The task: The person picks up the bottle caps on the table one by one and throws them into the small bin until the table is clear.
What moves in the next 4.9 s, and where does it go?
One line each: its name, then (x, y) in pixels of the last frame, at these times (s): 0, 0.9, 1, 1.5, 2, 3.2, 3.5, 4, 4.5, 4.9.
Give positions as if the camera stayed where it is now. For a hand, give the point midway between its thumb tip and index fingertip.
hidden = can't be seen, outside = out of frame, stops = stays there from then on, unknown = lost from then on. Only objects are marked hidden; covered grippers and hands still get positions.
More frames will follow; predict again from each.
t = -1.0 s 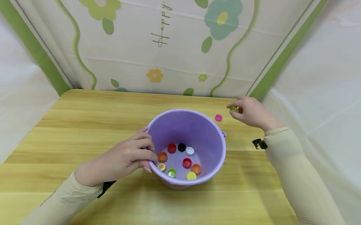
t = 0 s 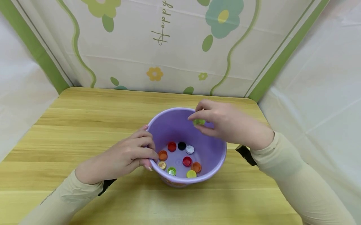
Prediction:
green bottle cap: (199, 122) (184, 135) (184, 136) (178, 145) (173, 154) stops
pink bottle cap: (219, 116) (219, 116) (219, 116) (219, 116) (219, 116) (219, 116) (222, 116) (226, 117) (231, 110) (233, 94)
right hand: (193, 126) (177, 141) (177, 141) (173, 144) (181, 134) (217, 115) (216, 119) (220, 121) (225, 113) (225, 97)

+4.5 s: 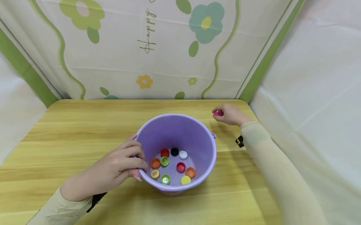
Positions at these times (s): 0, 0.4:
pink bottle cap: (218, 114) (213, 100)
right hand: (214, 116) (212, 101)

